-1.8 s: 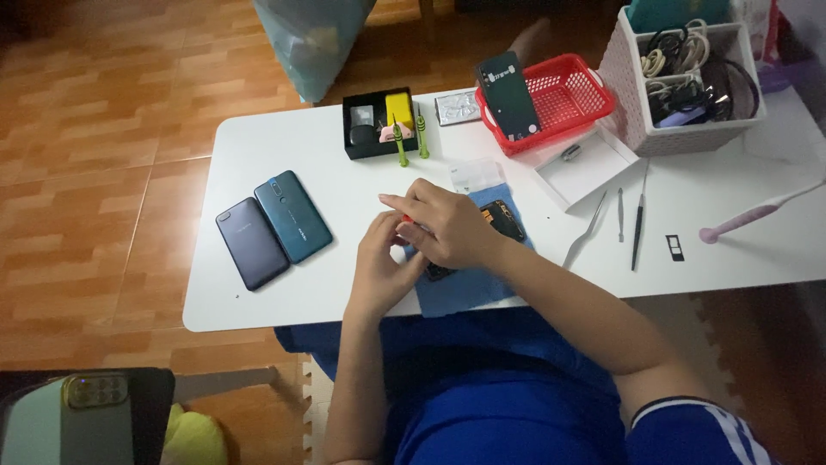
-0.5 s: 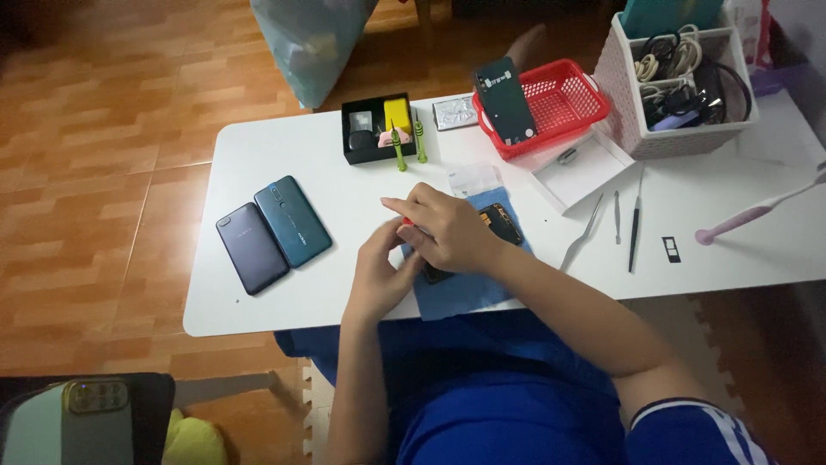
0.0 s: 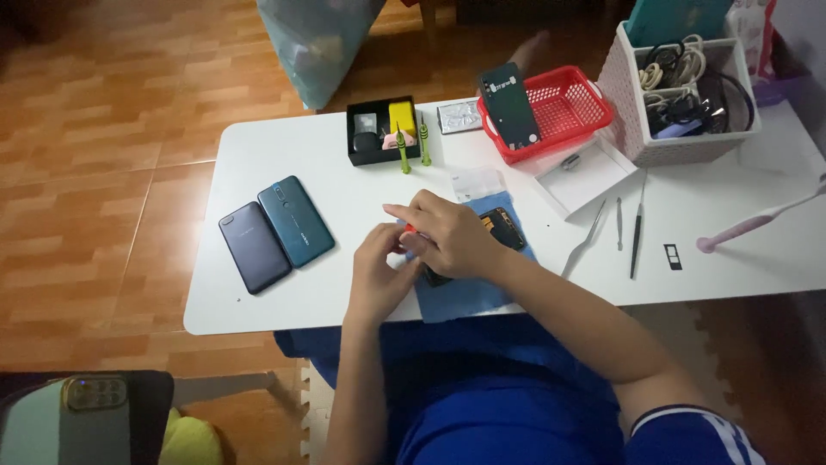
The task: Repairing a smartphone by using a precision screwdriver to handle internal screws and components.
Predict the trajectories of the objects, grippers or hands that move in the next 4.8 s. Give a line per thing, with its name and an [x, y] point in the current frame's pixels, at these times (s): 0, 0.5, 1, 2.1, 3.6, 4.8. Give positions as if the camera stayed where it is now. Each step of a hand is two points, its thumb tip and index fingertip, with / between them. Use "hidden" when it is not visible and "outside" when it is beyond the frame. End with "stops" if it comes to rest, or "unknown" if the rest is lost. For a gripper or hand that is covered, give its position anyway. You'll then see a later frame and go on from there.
red precision screwdriver: [410, 232] [409, 233] [490, 168] [471, 187] [471, 185] [492, 316]
opened black smartphone with orange flex cables: [483, 242] [483, 242] [471, 247] stops
left hand: [423, 255]/[418, 232] [423, 247]/[415, 236] [443, 299]/[426, 239] [441, 253]/[428, 224] [437, 253]/[425, 229] [412, 281]/[408, 263]
right hand: [403, 236]/[385, 208] [401, 237]/[386, 213] [508, 131]/[498, 157] [483, 152]/[477, 175] [480, 153]/[475, 175] [522, 351]/[503, 320]

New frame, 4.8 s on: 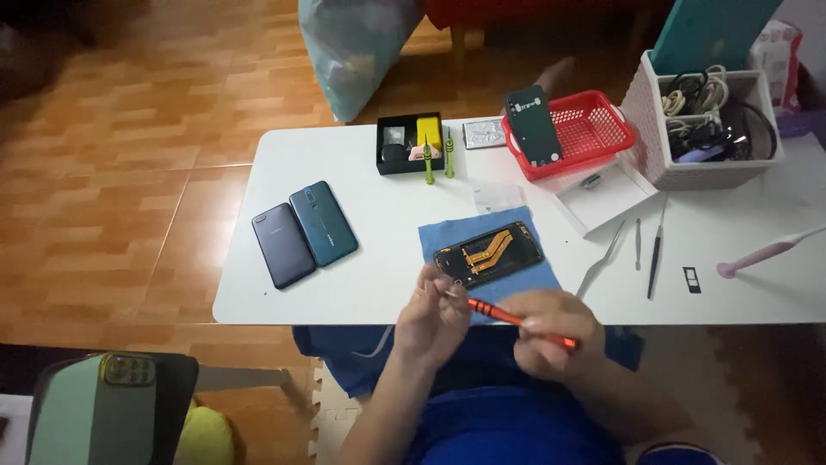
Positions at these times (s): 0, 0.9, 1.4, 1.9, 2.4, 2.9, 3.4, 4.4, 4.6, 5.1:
red precision screwdriver: [511, 319] [502, 354] [498, 314] [502, 322] [505, 321] [501, 322] [503, 323] [485, 225] [483, 216] [482, 217]
left hand: [433, 286]/[430, 268] [448, 310]/[438, 283] [448, 281]/[443, 261] [443, 280]/[443, 262] [441, 278]/[447, 273] [440, 286]/[445, 283] [445, 287]/[452, 285] [454, 286]/[430, 248] [461, 294]/[439, 254] [460, 293]/[439, 256]
right hand: [539, 353]/[521, 324] [524, 421]/[519, 370] [509, 358]/[509, 319] [517, 369]/[515, 330] [521, 371]/[519, 330] [517, 372]/[516, 332] [518, 370]/[516, 331] [492, 199]/[491, 222] [495, 187]/[490, 209] [491, 188]/[487, 211]

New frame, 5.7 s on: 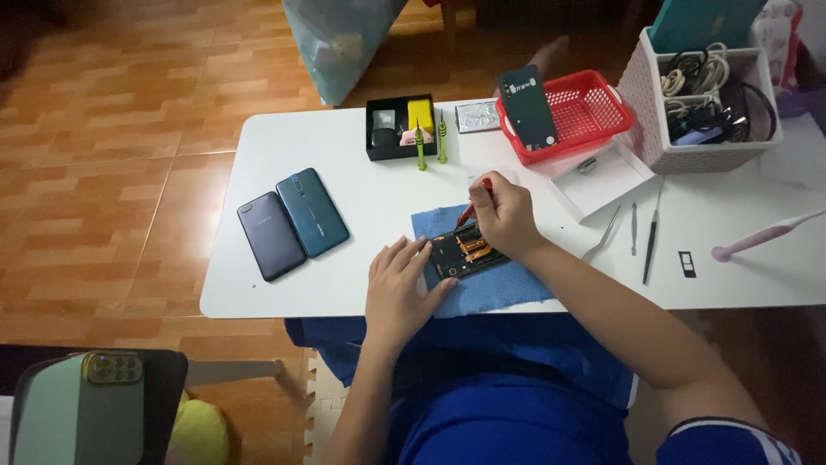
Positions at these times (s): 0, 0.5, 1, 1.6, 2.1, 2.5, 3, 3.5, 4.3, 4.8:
red precision screwdriver: [471, 208] [453, 204] stops
left hand: [453, 281]/[430, 245] [461, 240]/[448, 217] [461, 230]/[449, 207] [456, 225]/[451, 215] [456, 225]/[459, 218] [457, 227]/[453, 215] [454, 225]/[456, 218] [448, 227]/[455, 223] [451, 230]/[443, 214] [453, 230]/[446, 217]
right hand: [474, 180]/[473, 199] [443, 200]/[435, 190] [438, 202]/[423, 176] [441, 200]/[425, 177] [441, 201]/[426, 181] [440, 203]/[427, 182] [440, 204]/[428, 184] [442, 201]/[429, 181] [439, 205]/[425, 185] [436, 206]/[428, 187]

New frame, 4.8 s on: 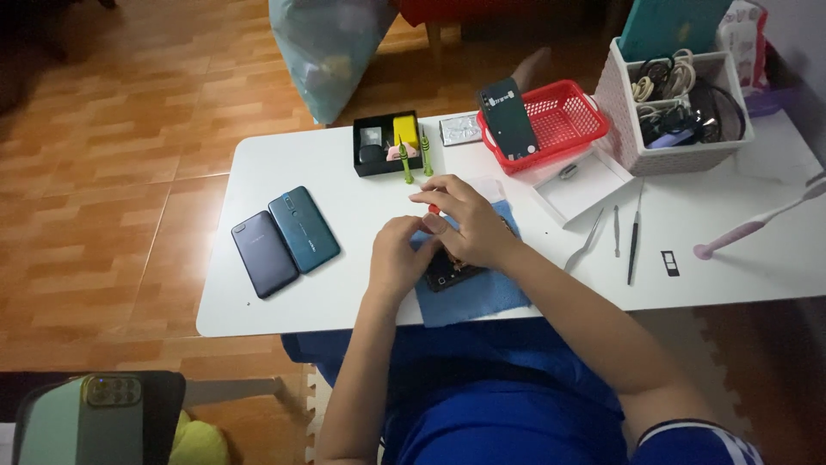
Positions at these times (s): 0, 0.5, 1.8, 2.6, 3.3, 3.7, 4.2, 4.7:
red precision screwdriver: [434, 214] [486, 174] [459, 208] [460, 209] [455, 214] [453, 214] [454, 223] [510, 191]
left hand: [441, 240]/[433, 228] [455, 293]/[433, 239] [442, 263]/[427, 234] [414, 246]/[407, 231] [406, 244]/[404, 223] [407, 244]/[405, 221] [410, 241]/[404, 223] [433, 259]/[409, 231]
right hand: [420, 217]/[412, 200] [486, 150]/[490, 173] [457, 175]/[460, 198] [483, 176]/[470, 195] [484, 196]/[464, 205] [484, 194]/[463, 204] [469, 217]/[461, 214] [533, 180]/[512, 186]

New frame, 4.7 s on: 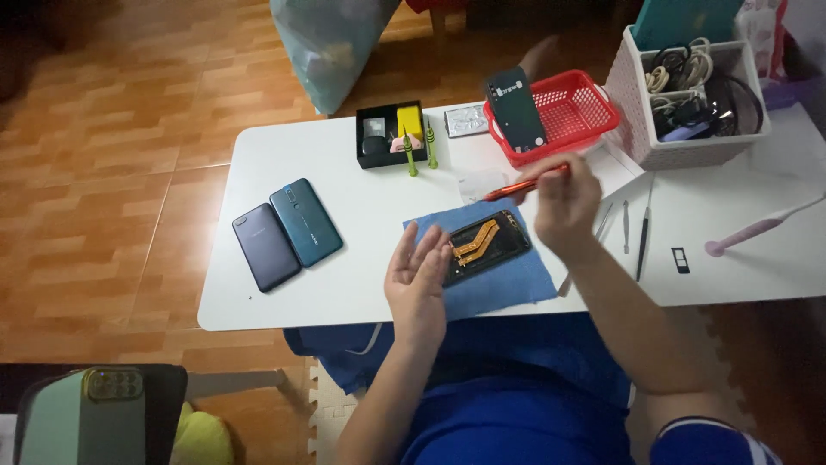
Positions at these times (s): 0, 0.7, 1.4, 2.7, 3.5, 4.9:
red precision screwdriver: [520, 186] [532, 205] [534, 210] [533, 211] stops
left hand: [438, 255]/[414, 226] [473, 272]/[448, 236] [473, 275]/[451, 236] [474, 275]/[452, 236] [490, 273]/[474, 235] [489, 274]/[475, 239]
right hand: [544, 175]/[521, 180] [535, 184]/[533, 204] [535, 185]/[532, 206] [531, 187]/[531, 204] [529, 188]/[532, 206] [526, 193]/[529, 210]

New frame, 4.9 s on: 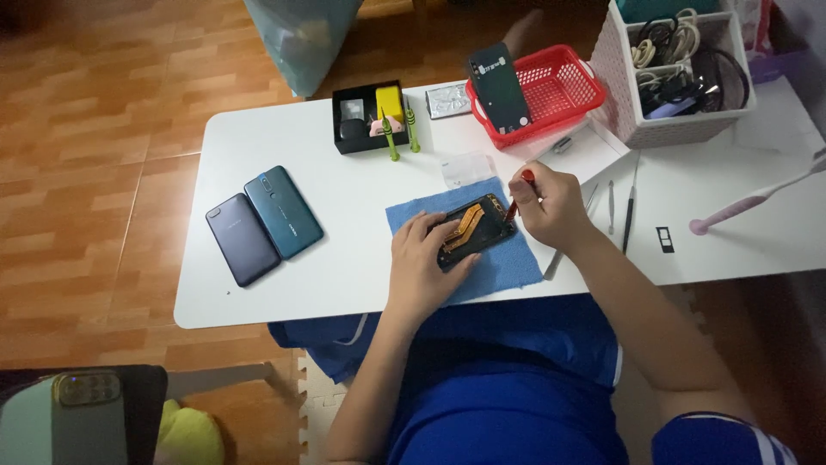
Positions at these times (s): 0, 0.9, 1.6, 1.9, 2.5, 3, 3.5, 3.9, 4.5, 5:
opened black smartphone with orange flex cables: [470, 231] [468, 230] [467, 229] [468, 228] [460, 245] stops
left hand: [473, 260]/[458, 224] [474, 259]/[457, 223] [474, 261]/[457, 225] [479, 255]/[465, 219] [519, 228]/[516, 217] [523, 233]/[517, 198] [516, 229]/[512, 203] [521, 231]/[511, 206] [514, 228]/[517, 213] [511, 228]/[521, 214]
right hand: [509, 175]/[513, 193] [508, 179]/[512, 196] [509, 178]/[513, 196] [504, 185]/[506, 201] [507, 188]/[488, 168] [505, 196]/[486, 175] stops

